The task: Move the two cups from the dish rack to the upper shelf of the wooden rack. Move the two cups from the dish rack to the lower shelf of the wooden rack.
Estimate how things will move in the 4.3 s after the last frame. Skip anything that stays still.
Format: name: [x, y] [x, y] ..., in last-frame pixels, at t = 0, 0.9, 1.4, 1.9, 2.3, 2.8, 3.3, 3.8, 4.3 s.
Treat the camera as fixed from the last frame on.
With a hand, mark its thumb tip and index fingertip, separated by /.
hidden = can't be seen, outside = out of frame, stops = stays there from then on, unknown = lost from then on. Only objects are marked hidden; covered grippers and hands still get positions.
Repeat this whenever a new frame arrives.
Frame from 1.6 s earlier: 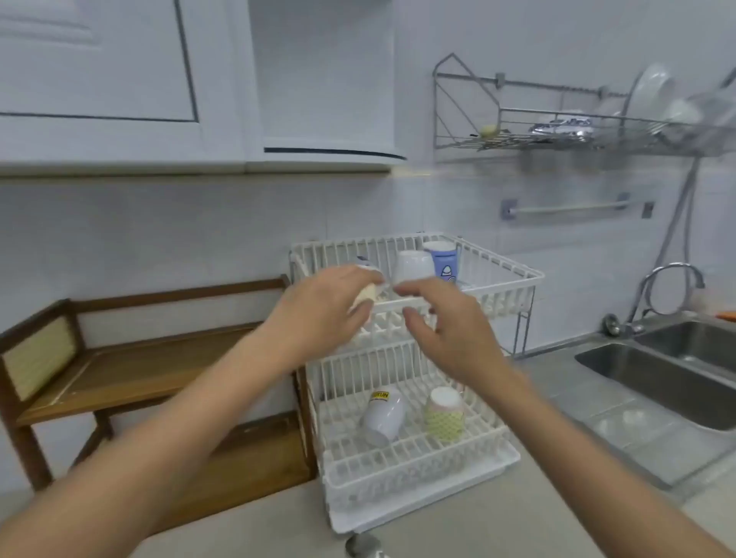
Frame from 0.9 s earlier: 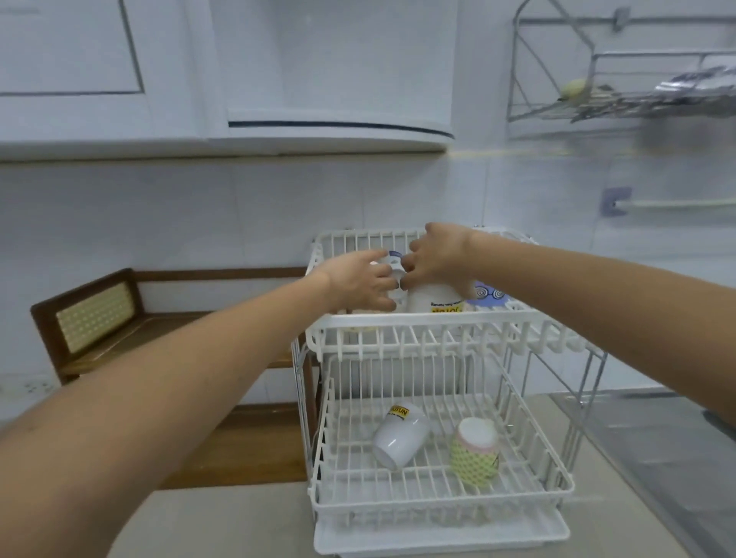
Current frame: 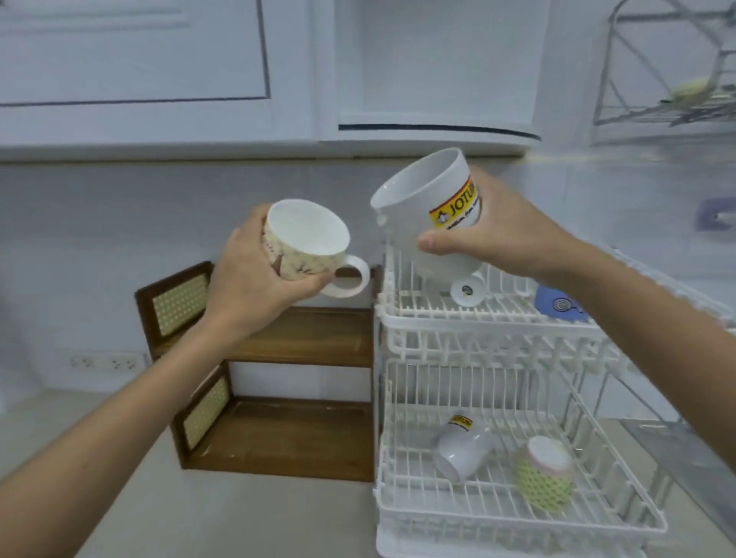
cream Eiffel Tower mug: [306, 244] [216, 302] [222, 304] stops
large white Jotun cup: [432, 213] [278, 301] stops
small white mug with blue print: [462, 285] [462, 285] [462, 285] [462, 285] [462, 285] [462, 285] [468, 289] [462, 279] [429, 232]
blue cartoon face mug: [561, 303] [561, 303] [561, 303] [561, 303] [561, 303] [561, 303] [562, 299] [558, 295] [574, 221]
left hand: [330, 274]/[281, 208] [233, 301]/[205, 293] [239, 305]/[213, 292] [237, 306]/[213, 293] [227, 293]/[199, 264] [408, 248]/[418, 235] [483, 264]/[462, 253] [488, 279]/[453, 258] [446, 230]/[429, 223]
right hand: [416, 243]/[417, 200] [247, 304]/[297, 292] [258, 309]/[304, 298] [254, 310]/[299, 297] [265, 291]/[301, 264] [488, 229]/[489, 227] [576, 292]/[533, 284] [569, 271]/[539, 268] [553, 269]/[591, 205]

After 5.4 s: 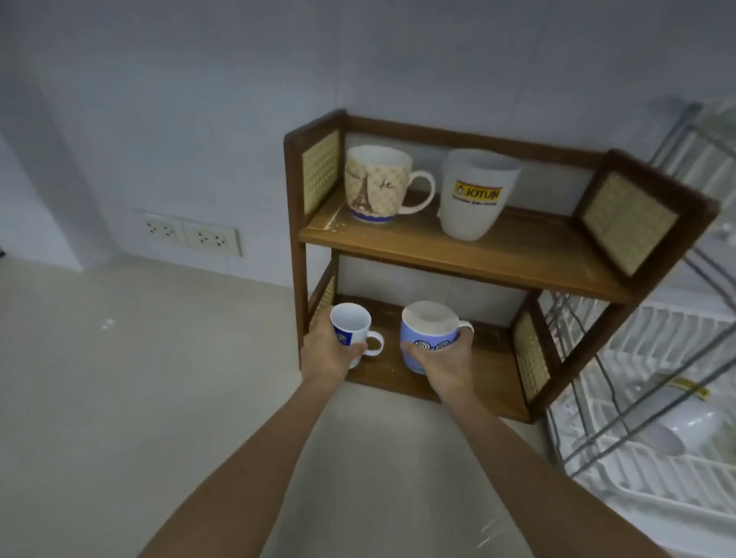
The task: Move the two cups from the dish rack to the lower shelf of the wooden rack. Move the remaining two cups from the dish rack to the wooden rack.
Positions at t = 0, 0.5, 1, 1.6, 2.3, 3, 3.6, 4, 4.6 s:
small white Jotun mug: [676, 414] [676, 414] [676, 414] [676, 414] [692, 412] outside [621, 520] [428, 378] [444, 367]
green anchor mug: outside outside outside outside outside outside outside [652, 304] [554, 217]
left hand: [367, 345]/[338, 312] [373, 332]/[349, 303] [393, 350]/[357, 313] [725, 530]/outside [710, 450]/[690, 378] outside outside/[589, 452] [475, 423]/[399, 340] [482, 410]/[417, 330]
right hand: [400, 343]/[445, 326] [397, 343]/[443, 329] [442, 377]/[462, 355] outside outside outside outside [644, 290]/[728, 240] [531, 204]/[604, 182]

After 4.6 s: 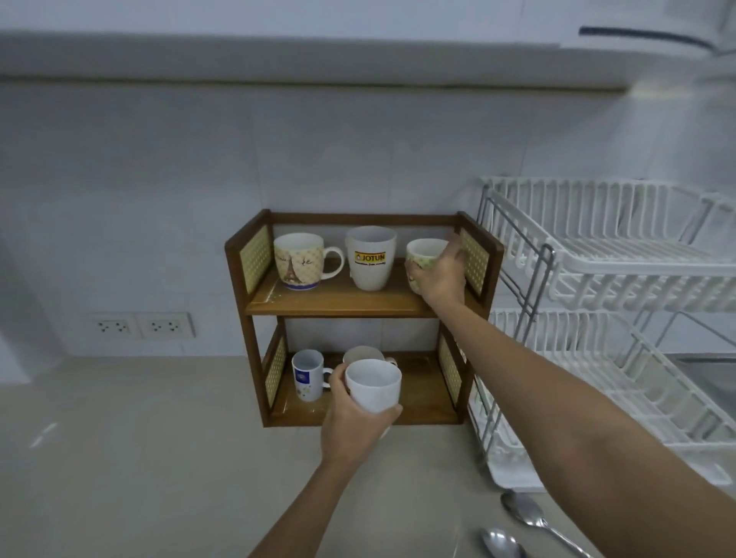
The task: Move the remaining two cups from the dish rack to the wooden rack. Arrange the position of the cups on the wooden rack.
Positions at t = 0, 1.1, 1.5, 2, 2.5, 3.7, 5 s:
cream Eiffel Tower mug: [299, 260] [299, 260] [299, 260] [299, 260] [299, 260] [298, 263] [310, 246]
small white Jotun mug: [373, 387] [419, 375] stops
left hand: [403, 411]/[348, 363] [442, 387]/[402, 356] [443, 387]/[406, 357] [421, 391]/[401, 356] [371, 337]/[381, 326] [331, 238]/[291, 230] [361, 236]/[350, 207]
right hand: [409, 259]/[451, 238] [400, 494]/[422, 457] [398, 495]/[422, 456] [397, 494]/[421, 456] [401, 430]/[409, 410] [357, 255]/[352, 220] [395, 226]/[416, 221]

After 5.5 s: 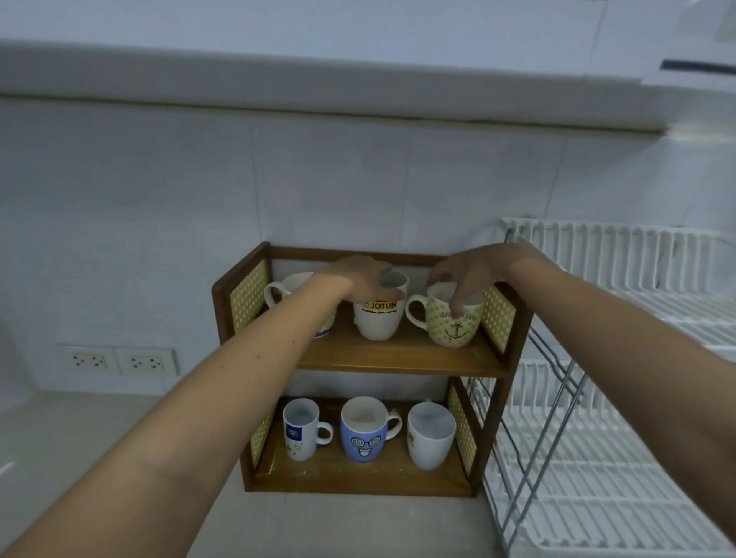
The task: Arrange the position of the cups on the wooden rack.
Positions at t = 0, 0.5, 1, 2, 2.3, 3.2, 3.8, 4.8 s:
left hand: [406, 294]/[392, 263] [397, 285]/[373, 246] [316, 303]/[314, 267] [382, 311]/[376, 267] [319, 429]/[334, 421] [326, 439]/[335, 392] [366, 438]/[364, 395] [282, 440]/[309, 407]
right hand: [454, 318]/[428, 281] [422, 303]/[413, 266] [362, 301]/[371, 268] [416, 300]/[422, 291] [389, 422]/[395, 435] [367, 414]/[385, 385] [431, 454]/[421, 413] [371, 439]/[334, 411]

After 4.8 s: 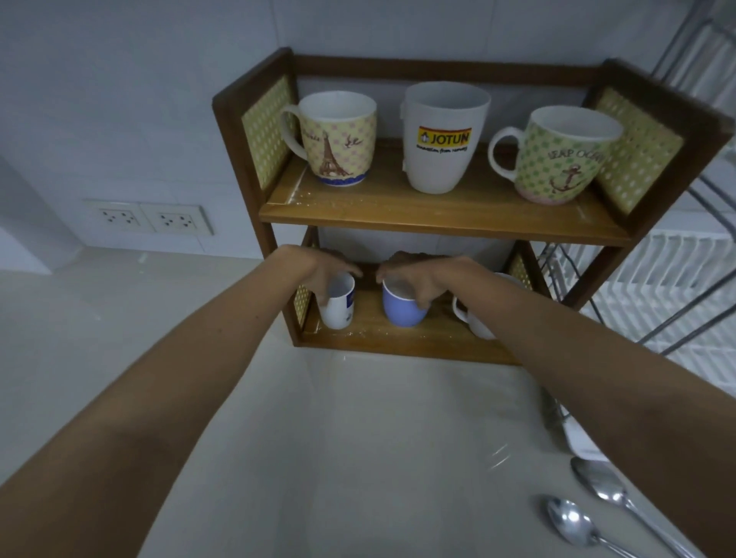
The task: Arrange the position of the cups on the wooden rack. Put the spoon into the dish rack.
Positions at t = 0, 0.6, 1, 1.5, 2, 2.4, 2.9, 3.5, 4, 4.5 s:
small white mug with blue print: [337, 300] [344, 294] [346, 293] [342, 281] [342, 281] [347, 295] stops
small white Jotun mug: [485, 316] [485, 316] [485, 316] [496, 308] stops
metal spoon: [633, 507] [633, 507] [633, 507] [633, 507] [633, 507] [633, 507] [633, 507] [685, 542] outside outside
metal spoon: [599, 540] [599, 540] [599, 540] [599, 540] [599, 540] [599, 540] [599, 540] [599, 540] outside outside
left hand: [327, 304]/[354, 272] [343, 291]/[354, 261] [344, 294]/[356, 265] [429, 311]/[420, 264] [431, 282]/[409, 245] [353, 295]/[359, 263] [350, 296]/[358, 260] [456, 400]/[459, 360] outside/[630, 538] outside/[567, 533]
right hand: [423, 307]/[381, 278] [421, 305]/[404, 264] [429, 308]/[397, 261] [491, 320]/[481, 275] [490, 322]/[472, 271] [405, 308]/[415, 262] [407, 311]/[415, 261] [517, 429]/[501, 399] [657, 535]/[646, 509] [669, 546]/[665, 538]

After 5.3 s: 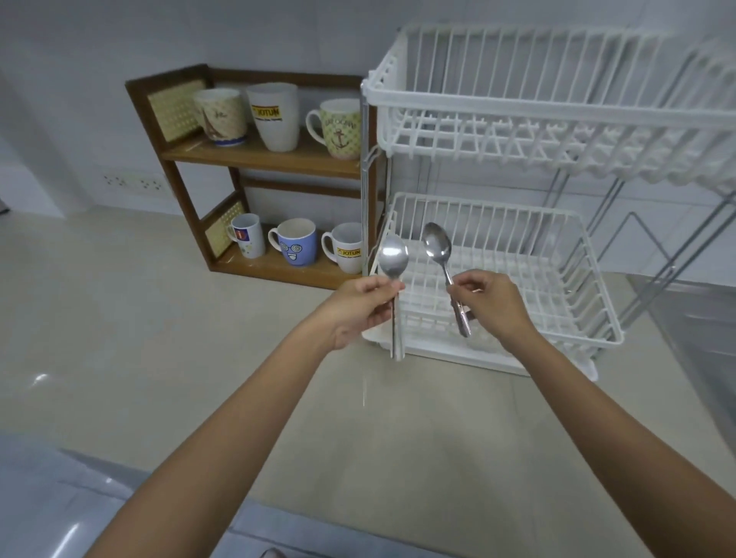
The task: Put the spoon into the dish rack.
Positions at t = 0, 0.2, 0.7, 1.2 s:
metal spoon: [447, 277] [463, 265] [453, 262] [452, 262]
metal spoon: [396, 296] [417, 270] [423, 287] [418, 289]
left hand: [399, 285]/[403, 289] [418, 267]/[421, 265] [425, 284]/[420, 286] [418, 283]/[414, 288]
right hand: [451, 289]/[450, 288] [461, 278]/[461, 279] [444, 287]/[446, 287] [444, 287]/[441, 288]

